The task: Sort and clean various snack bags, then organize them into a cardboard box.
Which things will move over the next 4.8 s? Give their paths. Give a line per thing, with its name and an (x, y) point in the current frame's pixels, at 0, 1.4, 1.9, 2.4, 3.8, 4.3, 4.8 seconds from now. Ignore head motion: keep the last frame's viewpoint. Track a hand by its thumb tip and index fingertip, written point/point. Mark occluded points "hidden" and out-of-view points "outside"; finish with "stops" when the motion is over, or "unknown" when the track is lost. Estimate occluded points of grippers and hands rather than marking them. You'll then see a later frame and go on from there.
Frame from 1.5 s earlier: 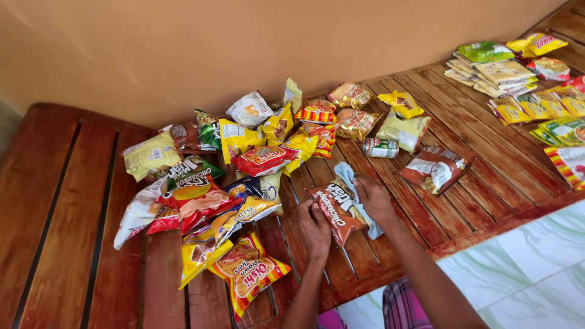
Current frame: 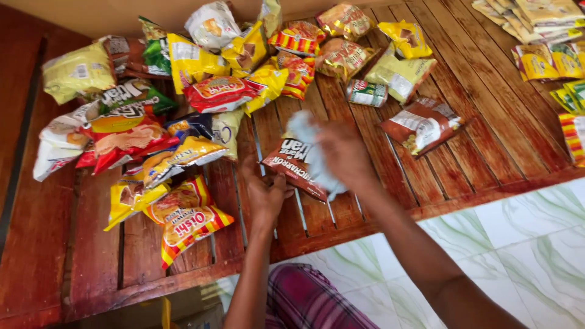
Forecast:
brown Mang Juan chicharron bag: (297, 166) (301, 188) (290, 158) (281, 176) (282, 177) (279, 177) (261, 146)
light blue cleaning cloth: (314, 154) (311, 175) (357, 143) stops
left hand: (281, 175)/(257, 155) (274, 157)/(264, 152) (251, 152)/(250, 150) (256, 155)/(252, 148) (247, 154)/(248, 135) (238, 152)/(253, 144) (200, 157)/(217, 138)
right hand: (320, 140)/(315, 134) (304, 155)/(301, 149) (307, 123)/(304, 109) (285, 144)/(287, 141) (298, 142)/(292, 137) (298, 135)/(286, 140) (328, 138)/(305, 135)

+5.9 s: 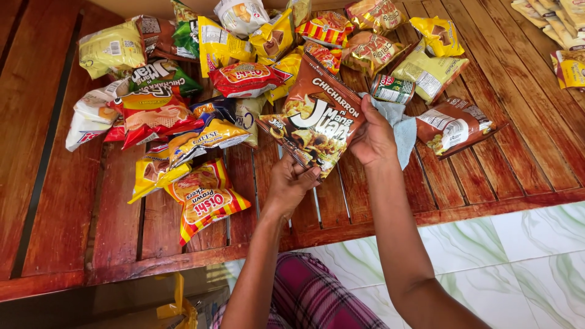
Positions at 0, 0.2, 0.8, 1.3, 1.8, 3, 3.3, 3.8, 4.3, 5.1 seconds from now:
brown Mang Juan chicharron bag: (315, 117) (326, 115) (299, 149) (295, 155) (291, 126) (310, 131) (301, 128) (229, 133) (83, 199) outside
left hand: (319, 169)/(313, 153) (305, 163)/(269, 126) (288, 159)/(272, 130) (265, 155)/(268, 145) (248, 137)/(253, 125) (264, 128)/(272, 141) (250, 127)/(259, 140) (164, 148)/(182, 151) outside/(24, 245) outside
right hand: (368, 97)/(357, 97) (376, 91)/(359, 92) (337, 111)/(325, 105) (319, 120)/(314, 118) (329, 107)/(321, 112) (348, 114)/(343, 118) (340, 109)/(336, 114) (271, 100)/(268, 106) (135, 127)/(144, 137) outside

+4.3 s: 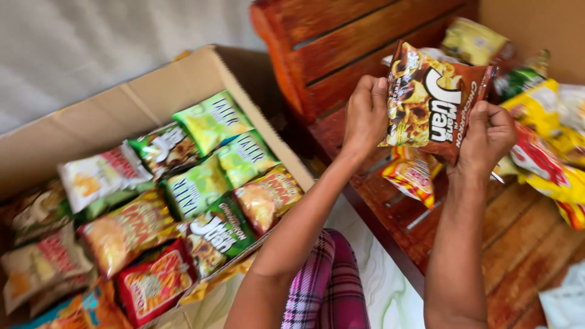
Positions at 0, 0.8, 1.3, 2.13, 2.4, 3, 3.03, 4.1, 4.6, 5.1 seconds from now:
brown Mang Juan chicharron bag: (436, 103) (243, 90) (143, 114) (10, 191) (17, 201) (36, 213) (35, 215) (61, 222) (30, 194) (30, 194)
left hand: (383, 77)/(382, 91) (162, 91)/(175, 106) (38, 135)/(58, 149) outside outside outside outside outside (9, 134)/(5, 135) (187, 51)/(183, 48)
right hand: (482, 100)/(474, 109) (270, 78)/(268, 86) (161, 91)/(162, 100) (5, 163)/(18, 170) (11, 178)/(16, 170) (10, 200)/(11, 199) (11, 201)/(12, 200) (48, 198)/(46, 201) (53, 122)/(58, 125) (197, 46)/(200, 47)

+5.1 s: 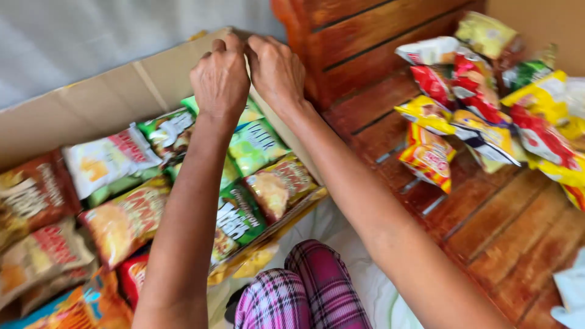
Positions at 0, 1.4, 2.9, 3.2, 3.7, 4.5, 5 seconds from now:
brown Mang Juan chicharron bag: hidden outside outside (581, 236) (582, 242) (568, 229) (573, 232)
light blue cleaning cloth: (571, 294) (571, 294) (571, 294) outside (543, 232) (545, 250) outside
left hand: (234, 54)/(231, 50) outside (575, 220)/(568, 202) (531, 203)/(530, 202) (516, 216)/(514, 215) (532, 216)/(518, 213) (532, 222)/(512, 221)
right hand: (250, 50)/(250, 51) outside outside outside (534, 217)/(556, 204) outside outside

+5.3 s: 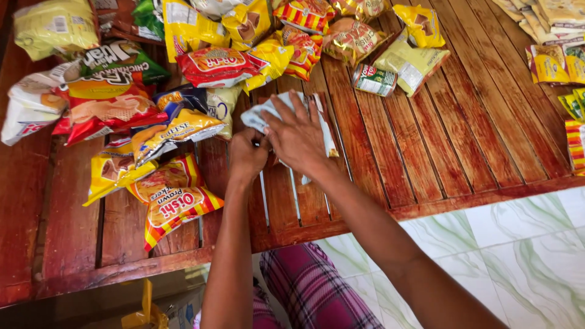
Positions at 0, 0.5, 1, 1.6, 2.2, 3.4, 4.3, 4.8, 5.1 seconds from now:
brown Mang Juan chicharron bag: (297, 133) (290, 127) (291, 87) (306, 137) (313, 145) (322, 141) (317, 149) (331, 153) (317, 162)
light blue cleaning cloth: (288, 126) (308, 117) (356, 99) (331, 104) (294, 139) (369, 91) (332, 138) (366, 117) (323, 139)
left hand: (269, 135)/(263, 140) (279, 134)/(272, 143) (311, 128)/(310, 112) (268, 132)/(264, 135) (284, 142)/(274, 140) (312, 142)/(282, 149) (311, 145)/(292, 134) (312, 148)/(273, 122) (296, 137)/(283, 133)
right hand: (266, 130)/(263, 112) (309, 96)/(309, 84) (374, 75)/(360, 79) (332, 86)/(328, 74) (284, 125)/(290, 119) (378, 57)/(373, 40) (326, 112)/(327, 114) (376, 88)/(375, 89) (315, 119)/(316, 102)

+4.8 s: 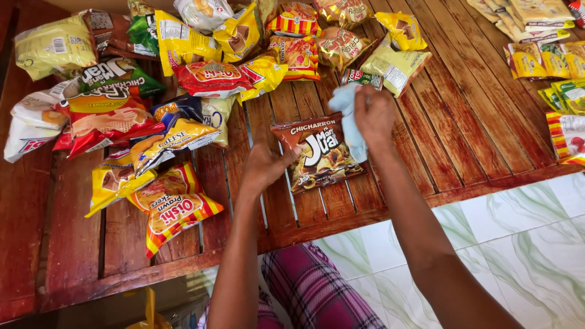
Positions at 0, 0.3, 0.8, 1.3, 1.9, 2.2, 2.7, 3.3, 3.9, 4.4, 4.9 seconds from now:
brown Mang Juan chicharron bag: (318, 153) (304, 162) (309, 150) (293, 149) (293, 159) (294, 160) (288, 141) (293, 135) (290, 152) (289, 154) (274, 130)
light blue cleaning cloth: (350, 117) (305, 137) (343, 131) (373, 132) stops
left hand: (302, 150)/(263, 127) (286, 140)/(274, 137) (282, 139)/(269, 135) (256, 129)/(262, 125) (275, 131)/(276, 127) (271, 129)/(275, 131) (249, 122)/(255, 125) (236, 121)/(243, 105) (266, 126)/(274, 122) (262, 129)/(271, 129) (237, 122)/(246, 113)
right hand: (360, 89)/(360, 91) (301, 121)/(302, 105) (344, 113)/(347, 113) (306, 111)/(307, 97) (300, 125)/(299, 123) (301, 123)/(298, 125) (343, 92)/(319, 91) (323, 113)/(315, 104) (306, 128)/(306, 119) (306, 126)/(303, 122) (305, 136)/(301, 116)

